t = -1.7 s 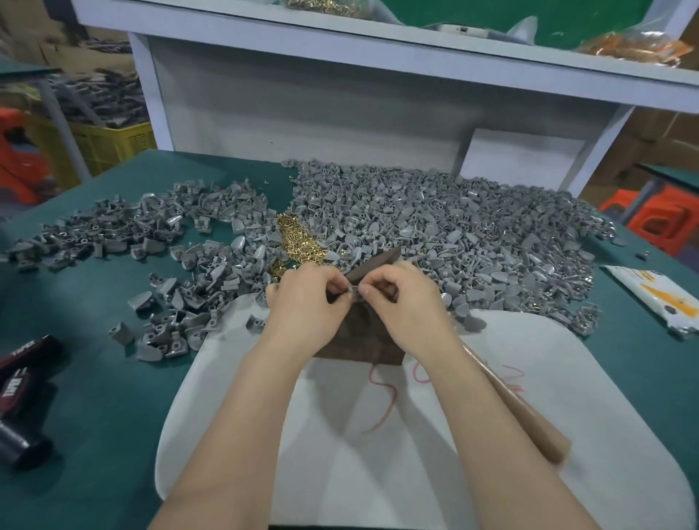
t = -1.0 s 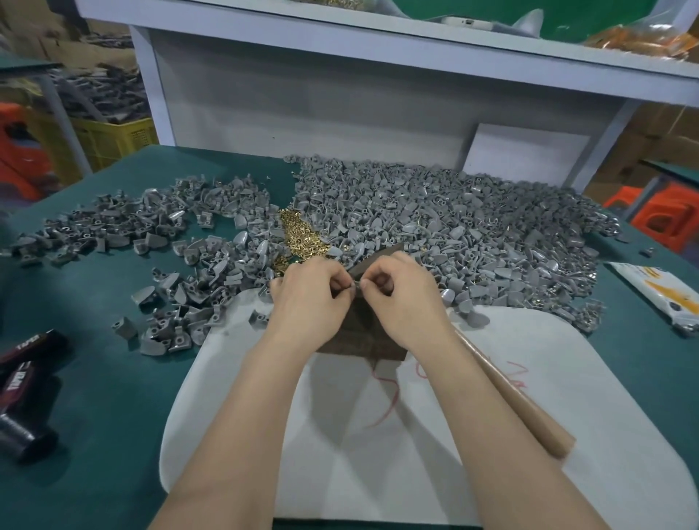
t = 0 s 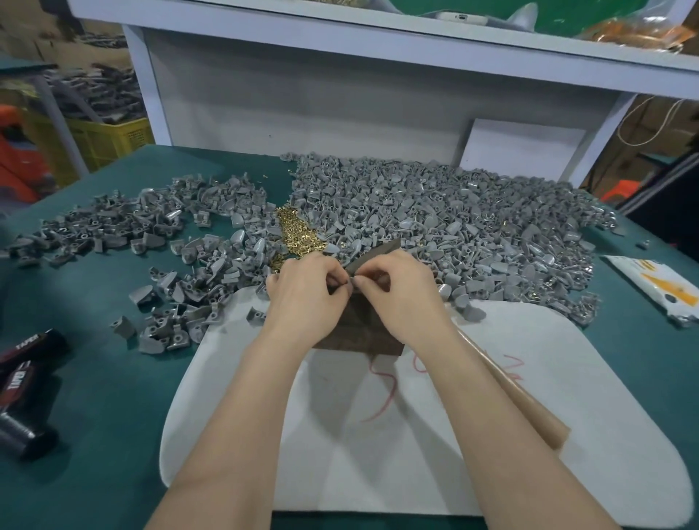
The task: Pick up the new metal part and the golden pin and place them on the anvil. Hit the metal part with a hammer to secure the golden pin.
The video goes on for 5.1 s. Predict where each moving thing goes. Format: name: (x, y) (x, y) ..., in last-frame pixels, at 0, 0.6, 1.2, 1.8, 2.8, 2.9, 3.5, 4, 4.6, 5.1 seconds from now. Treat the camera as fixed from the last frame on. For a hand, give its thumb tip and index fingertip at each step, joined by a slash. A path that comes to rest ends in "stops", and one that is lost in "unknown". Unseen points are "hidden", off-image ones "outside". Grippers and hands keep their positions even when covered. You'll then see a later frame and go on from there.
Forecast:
wooden-handled hammer: (467, 340) (467, 340) (467, 340) (467, 340) (467, 340) (467, 340) (467, 340) (467, 340) (456, 305) (477, 316)
right hand: (355, 276)/(352, 273) (357, 275)/(359, 281) (360, 276)/(358, 282) (360, 275)/(363, 284) (358, 275)/(354, 273) (358, 276)/(355, 275) (359, 274)/(358, 274) (357, 269)/(357, 272) (417, 287)/(428, 293) (426, 302)/(397, 252)

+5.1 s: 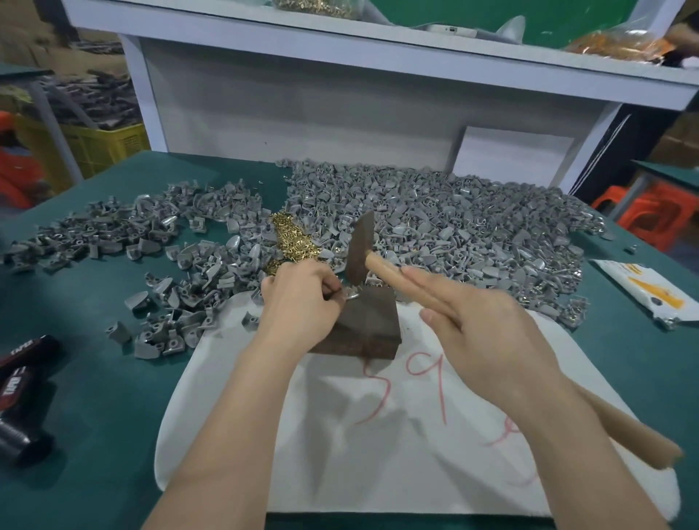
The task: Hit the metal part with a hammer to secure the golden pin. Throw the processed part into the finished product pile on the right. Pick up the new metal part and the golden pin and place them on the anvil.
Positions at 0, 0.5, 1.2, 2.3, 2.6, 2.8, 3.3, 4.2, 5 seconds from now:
wooden-handled hammer: (464, 318) (466, 309) (456, 318) (441, 322) stops
small gray metal part: hidden hidden hidden (206, 253) (210, 246) (222, 245) (300, 230) (258, 232) (354, 289)
left hand: (344, 287)/(344, 292) (344, 287)/(347, 292) (345, 284)/(345, 289) (209, 254)/(204, 237) (214, 252)/(211, 234) (230, 245)/(226, 227) (290, 234)/(294, 221) (254, 235)/(253, 228) (346, 280)/(350, 283)
right hand: (418, 306)/(389, 257) (428, 297)/(414, 238) (424, 286)/(416, 258) (261, 290)/(266, 279) (279, 282)/(274, 273) (278, 269)/(272, 261) (313, 224)/(304, 220) (292, 264)/(299, 264) (361, 280)/(359, 278)

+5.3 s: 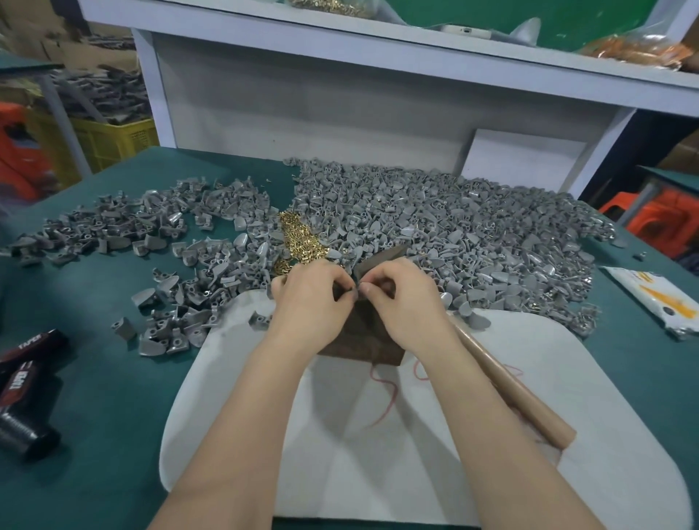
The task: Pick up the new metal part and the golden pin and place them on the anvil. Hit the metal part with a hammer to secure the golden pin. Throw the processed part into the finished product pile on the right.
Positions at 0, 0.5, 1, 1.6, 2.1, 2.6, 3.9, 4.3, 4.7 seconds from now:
wooden-handled hammer: (470, 344) (470, 344) (458, 337) (464, 295) (473, 335) (475, 320) (460, 337) stops
small gray metal part: hidden hidden hidden hidden hidden hidden (211, 246) (291, 222) (252, 228)
left hand: (356, 281)/(358, 285) (354, 282)/(356, 282) (355, 281)/(358, 288) (348, 283)/(350, 288) (347, 281)/(347, 293) (349, 282)/(350, 289) (219, 245)/(211, 226) (287, 220)/(287, 208) (255, 229)/(246, 219)
right hand: (360, 284)/(359, 287) (361, 276)/(359, 281) (397, 264)/(399, 266) (437, 276)/(430, 227) (427, 312)/(399, 266) (434, 298)/(415, 248) (273, 290)/(273, 283) (293, 233)/(284, 222) (299, 257)/(295, 255)

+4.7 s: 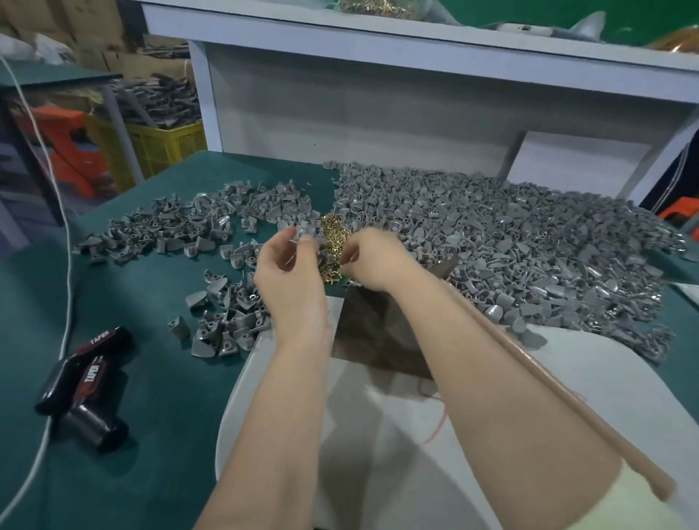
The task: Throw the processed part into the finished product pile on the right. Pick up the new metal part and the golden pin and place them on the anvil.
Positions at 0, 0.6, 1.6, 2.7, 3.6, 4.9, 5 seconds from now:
small gray metal part: (304, 235) (323, 234) (419, 306) (405, 305) stops
left hand: (306, 236)/(299, 226) (331, 241)/(321, 222) (438, 313)/(401, 311) (400, 294)/(404, 293) (405, 295)/(406, 297) stops
right hand: (344, 263)/(339, 261) (348, 248)/(349, 254) (428, 288)/(426, 290) (411, 295)/(409, 295) (418, 292)/(410, 293) (407, 293)/(407, 297) (409, 293)/(407, 298)

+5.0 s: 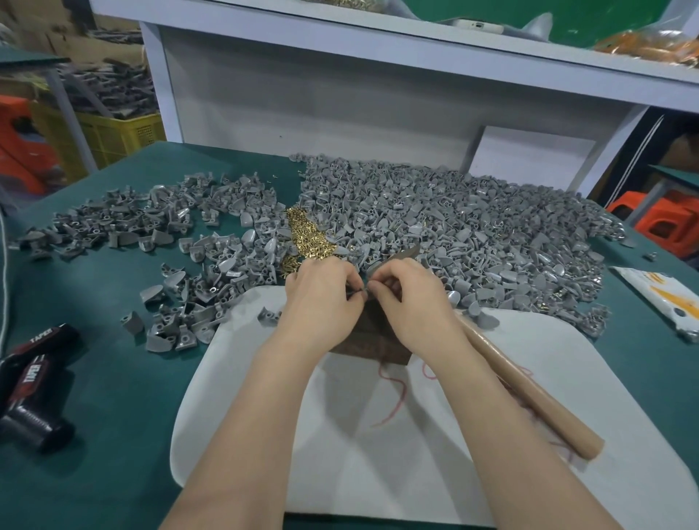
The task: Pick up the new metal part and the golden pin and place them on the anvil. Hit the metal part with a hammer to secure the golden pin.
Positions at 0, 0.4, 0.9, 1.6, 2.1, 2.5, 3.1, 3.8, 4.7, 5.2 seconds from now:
wooden-handled hammer: (488, 350) (488, 350) (488, 350) (481, 314) (465, 304) (429, 298) (421, 304) (419, 304) (478, 308) (503, 308)
right hand: (370, 281)/(368, 286) (373, 284)/(372, 287) (369, 277)/(367, 281) (435, 288)/(442, 282) (424, 281)/(391, 258) (369, 276)/(369, 276) (366, 276)/(363, 283) (366, 276)/(366, 280) (437, 276)/(432, 228) (448, 278)/(427, 227)

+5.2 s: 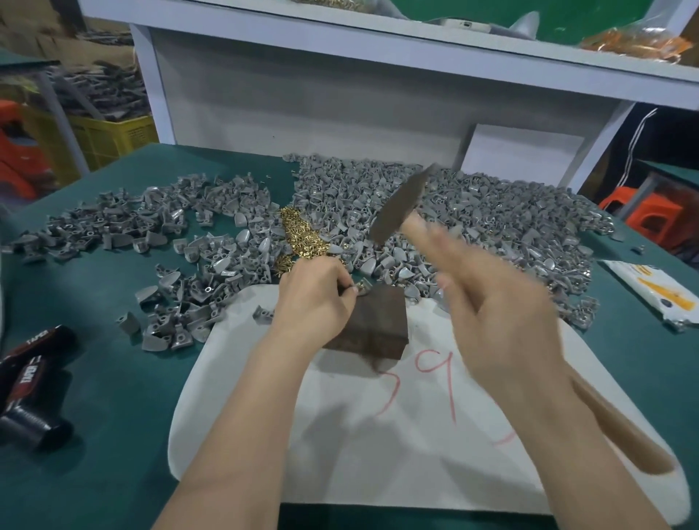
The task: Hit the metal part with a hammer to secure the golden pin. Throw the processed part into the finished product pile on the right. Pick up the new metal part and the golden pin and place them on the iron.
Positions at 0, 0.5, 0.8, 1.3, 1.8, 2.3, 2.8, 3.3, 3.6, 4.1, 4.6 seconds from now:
wooden-handled hammer: (491, 301) (481, 320) (464, 322) (472, 332) stops
small gray metal part: (362, 286) (356, 289) (360, 285) (357, 263) hidden hidden hidden hidden hidden hidden hidden
small gray metal part: hidden hidden hidden hidden (184, 237) (329, 223) (224, 229) (255, 224) (259, 222) (280, 224) (373, 286)
left hand: (352, 287)/(353, 293) (352, 286)/(353, 289) (348, 282)/(351, 291) (352, 261)/(359, 254) (196, 233)/(175, 215) (325, 227)/(326, 214) (221, 227)/(217, 225) (256, 224)/(254, 219) (252, 225)/(250, 221) (275, 226)/(274, 220) (369, 274)/(371, 264)
right hand: (437, 273)/(416, 223) (416, 293)/(394, 254) (425, 276)/(420, 262) (362, 258)/(357, 254) (256, 302)/(256, 291) (323, 219)/(334, 235) (295, 269)/(294, 265) (293, 258)/(288, 255) (295, 261)/(290, 260) (291, 238)/(295, 240) (391, 276)/(383, 269)

